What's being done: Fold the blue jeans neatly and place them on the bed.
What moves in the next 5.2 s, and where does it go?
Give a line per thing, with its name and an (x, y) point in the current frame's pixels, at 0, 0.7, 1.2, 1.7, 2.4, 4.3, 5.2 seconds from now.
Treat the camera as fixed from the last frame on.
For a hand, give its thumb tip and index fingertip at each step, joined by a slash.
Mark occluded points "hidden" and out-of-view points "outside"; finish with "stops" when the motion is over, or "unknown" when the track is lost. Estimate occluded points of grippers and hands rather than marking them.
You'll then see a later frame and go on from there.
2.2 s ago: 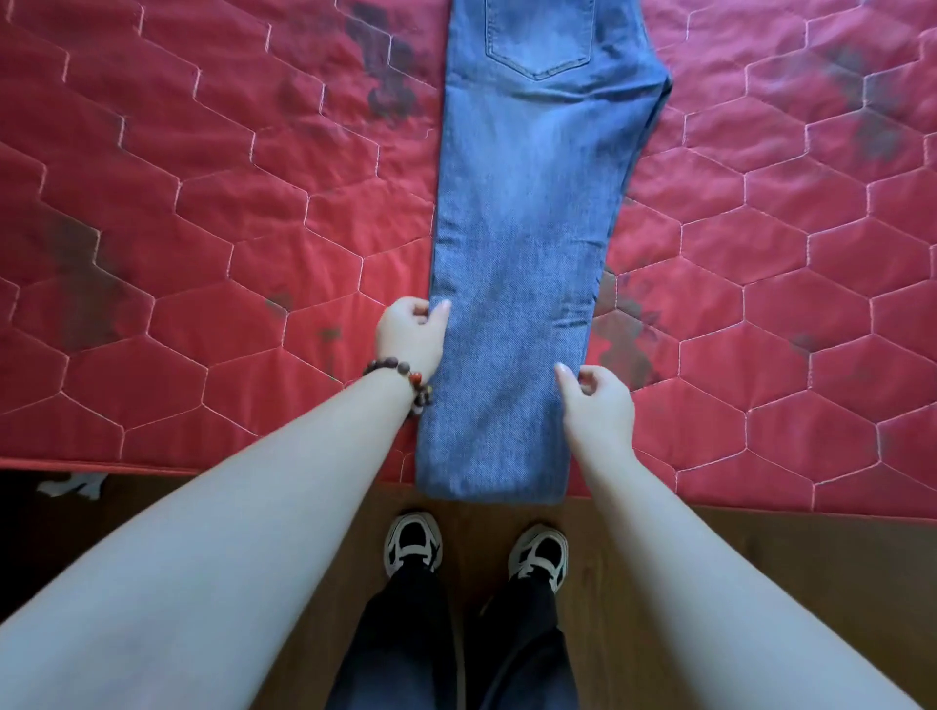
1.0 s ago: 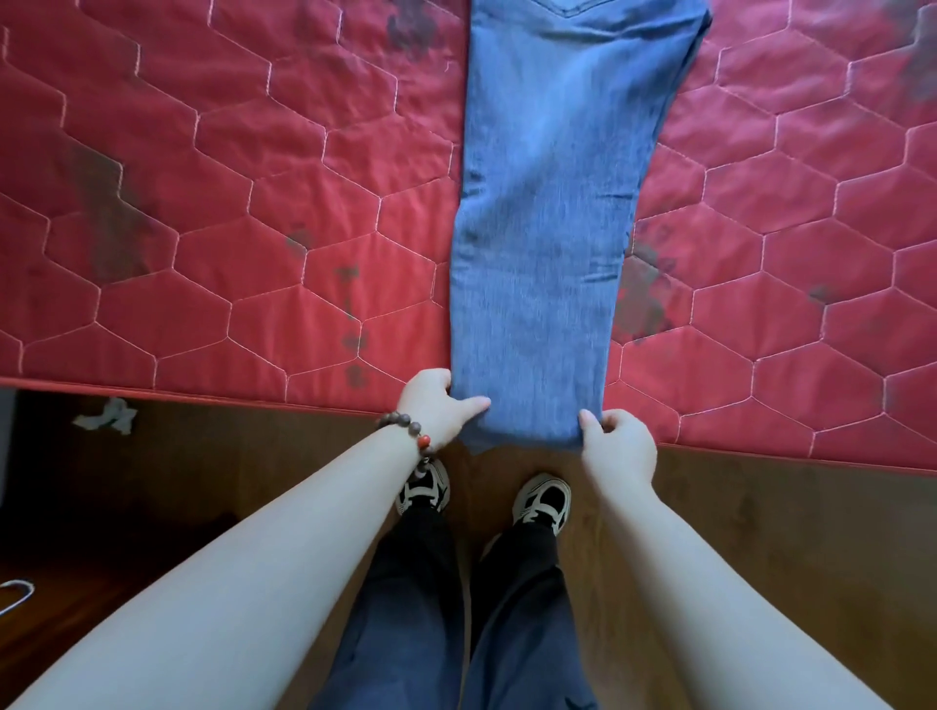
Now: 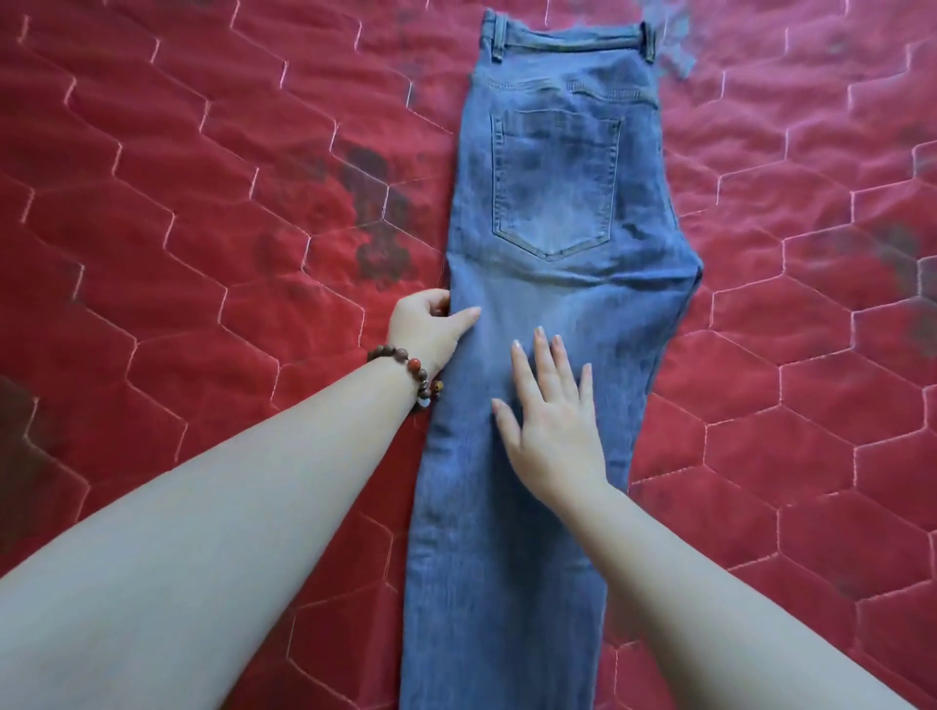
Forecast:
blue jeans: (545, 351) (552, 334) (551, 333) (551, 333) (551, 333) (537, 384) (558, 355)
left hand: (474, 313)/(475, 314) (503, 135)/(496, 147) (526, 121)/(515, 76) (559, 166)/(533, 110) (518, 370)/(519, 313) (425, 504)/(423, 550) (518, 316)/(526, 280)
right hand: (497, 400)/(519, 345) (534, 200)/(562, 152) (554, 144)/(566, 111) (623, 102)/(649, 61) (529, 379)/(539, 333) (577, 538)/(574, 559) (660, 343)/(675, 293)

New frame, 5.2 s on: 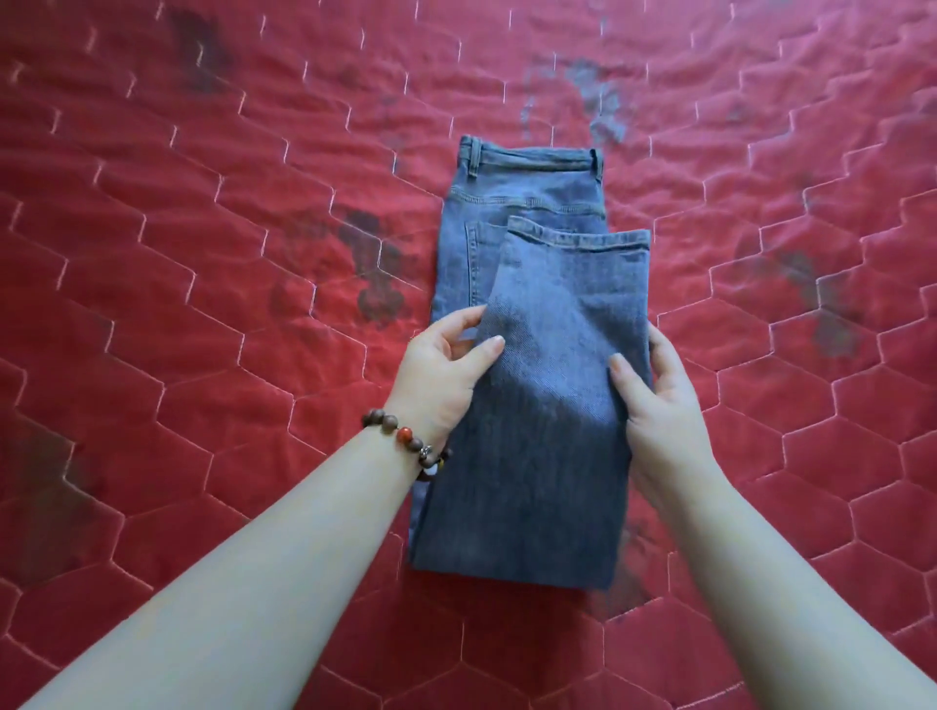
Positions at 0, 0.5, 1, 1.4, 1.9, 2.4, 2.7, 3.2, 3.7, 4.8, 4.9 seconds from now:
blue jeans: (534, 373) (518, 360) (517, 352) (517, 349) (518, 322) (523, 313) stops
left hand: (499, 342)/(503, 314) (472, 262)/(467, 266) (471, 215)/(475, 205) (467, 203)/(469, 217) (429, 290)/(464, 335) (438, 431)/(438, 451) (435, 421)/(423, 404) (491, 441)/(468, 382) (511, 294)/(498, 247) (500, 264)/(487, 222) (499, 264)/(489, 222)
right hand: (609, 356)/(617, 318) (567, 268)/(565, 271) (559, 218)/(559, 200) (548, 212)/(545, 212) (585, 294)/(565, 349) (566, 463)/(571, 470) (580, 437)/(600, 416) (550, 422)/(574, 381) (522, 328)/(523, 290) (510, 262)/(511, 225) (531, 297)/(536, 261)

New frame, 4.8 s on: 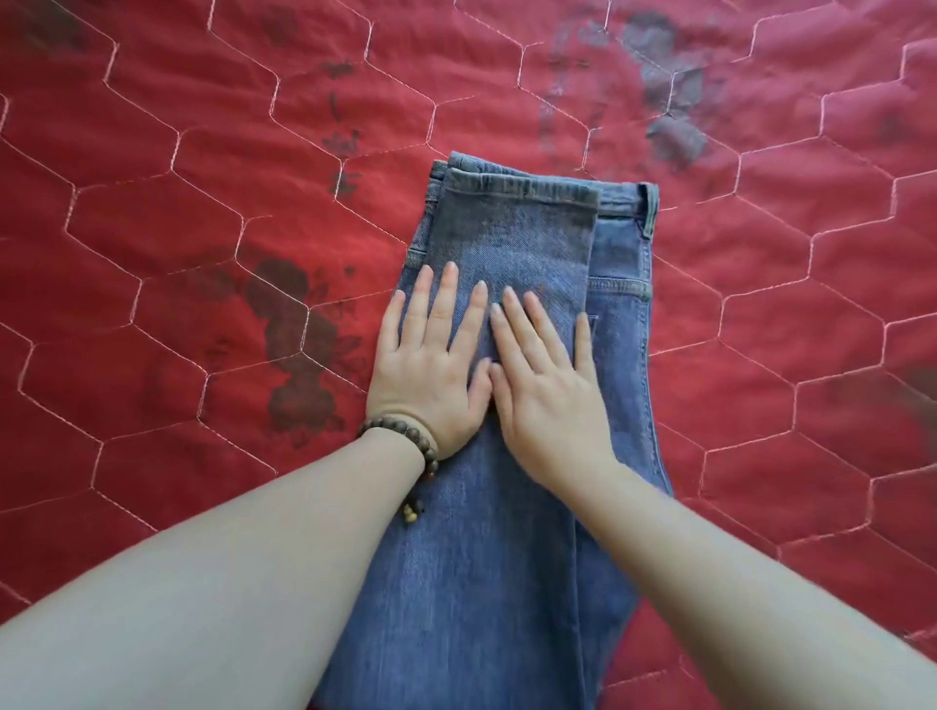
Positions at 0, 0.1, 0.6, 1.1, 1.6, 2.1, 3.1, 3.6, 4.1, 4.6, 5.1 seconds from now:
blue jeans: (512, 447) (512, 447) (512, 447) (512, 447) (513, 442) (498, 501) (487, 575) (483, 561) (481, 563) (491, 565) (491, 565)
left hand: (481, 356)/(470, 286) (481, 354)/(472, 286) (480, 462)/(474, 383) (441, 705)/(423, 568) (371, 665)/(352, 600) outside/(344, 708) outside outside outside outside (426, 654)/(423, 573)
right hand: (496, 361)/(504, 300) (521, 414)/(536, 352) (476, 606)/(508, 537) (491, 705)/(533, 628) (542, 667)/(566, 631) outside outside outside outside outside (431, 679)/(453, 601)

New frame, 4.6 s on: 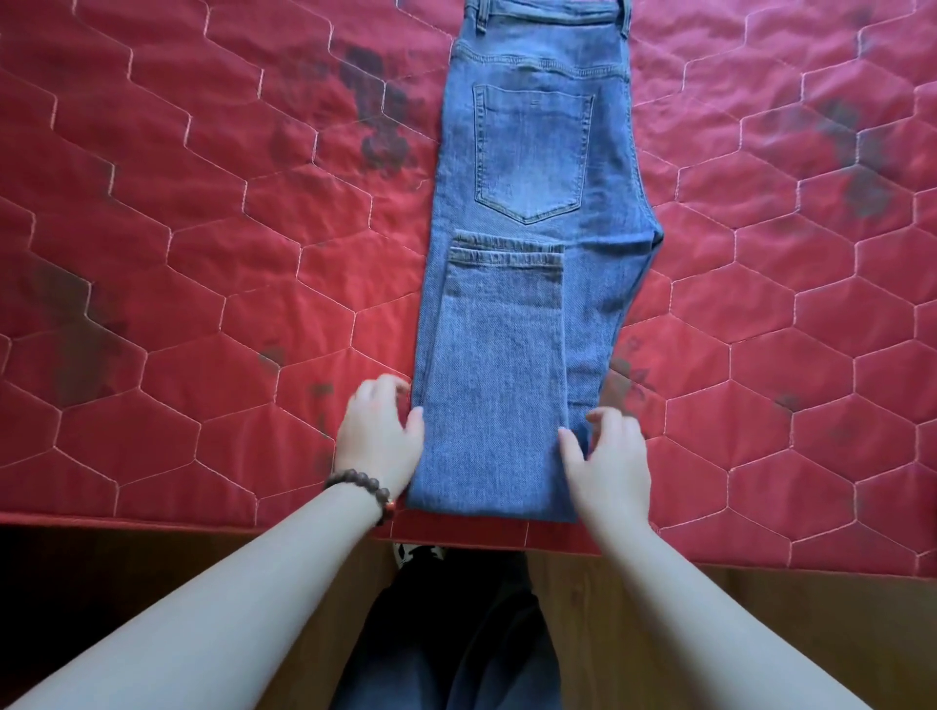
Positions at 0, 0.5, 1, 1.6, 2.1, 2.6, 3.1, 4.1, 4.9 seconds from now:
blue jeans: (530, 263) (530, 263) (530, 263) (530, 263) (530, 263) (530, 263) (530, 263) (527, 216) (527, 238)
left hand: (419, 410)/(412, 397) (490, 312)/(483, 264) (490, 336)/(478, 285) (467, 500)/(452, 432) (427, 474)/(415, 432) (453, 491)/(450, 432) (413, 329)/(444, 283) (452, 250)/(460, 254) (458, 271)/(451, 291)
right hand: (564, 432)/(582, 423) (495, 327)/(505, 285) (500, 365)/(525, 320) (532, 475)/(538, 434) (554, 488)/(564, 487) (529, 493)/(543, 447) (610, 360)/(593, 311) (584, 252)/(573, 259) (594, 269)/(628, 287)

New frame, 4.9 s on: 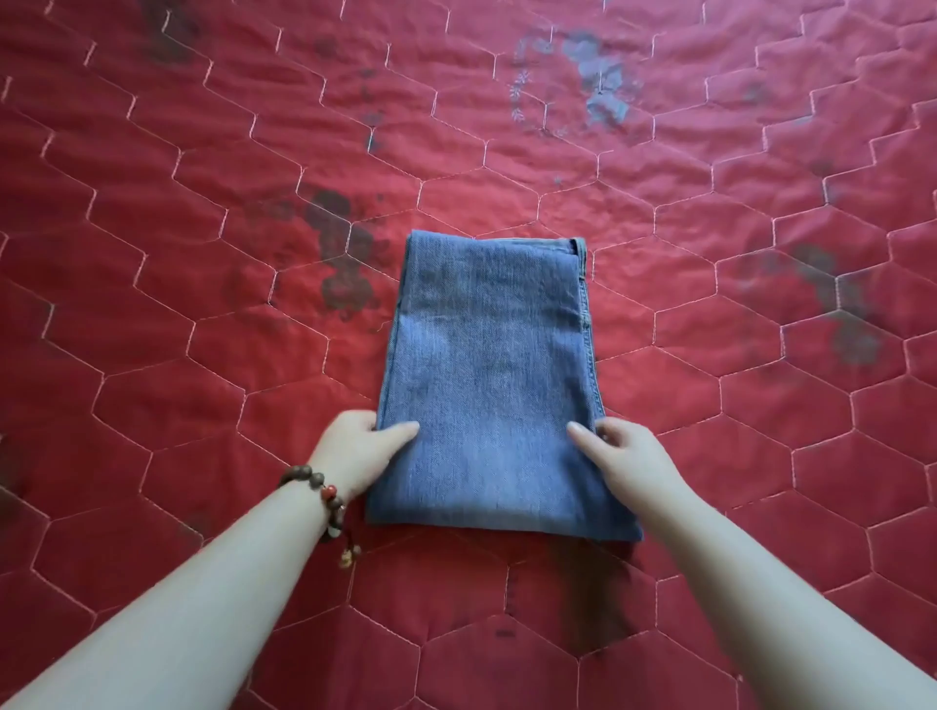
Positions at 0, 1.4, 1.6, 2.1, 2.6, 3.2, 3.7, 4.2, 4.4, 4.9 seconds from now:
blue jeans: (495, 384) (492, 373) (492, 373) (489, 376) (422, 401) (411, 411) (411, 411) (411, 411) (410, 410) (436, 515)
left hand: (417, 423)/(409, 445) (464, 445)/(449, 389) (462, 462)/(443, 400) (484, 536)/(485, 458) (328, 447)/(328, 394) (366, 449)/(323, 395) (382, 458)/(316, 391) (384, 463)/(318, 388) (356, 452)/(318, 395) (337, 517)/(325, 460)
right hand: (567, 426)/(604, 453) (481, 442)/(473, 393) (482, 466)/(475, 413) (555, 462)/(563, 412) (312, 587)/(360, 524) (469, 396)/(470, 346) (435, 357)/(429, 311) (490, 407)/(502, 357) (486, 392)/(509, 320) (527, 516)/(562, 427)

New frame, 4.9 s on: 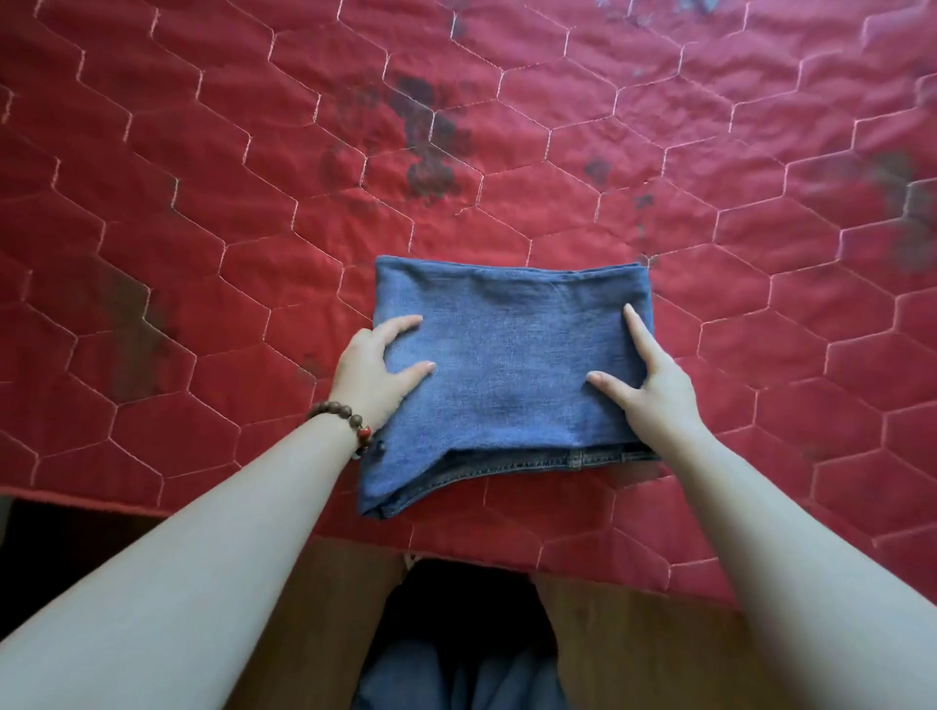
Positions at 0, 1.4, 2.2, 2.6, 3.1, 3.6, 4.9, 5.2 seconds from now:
blue jeans: (509, 369) outside outside outside stops
left hand: (430, 363)/(419, 319) outside outside outside outside outside outside outside
right hand: (585, 376)/(624, 304) outside outside outside outside outside outside outside

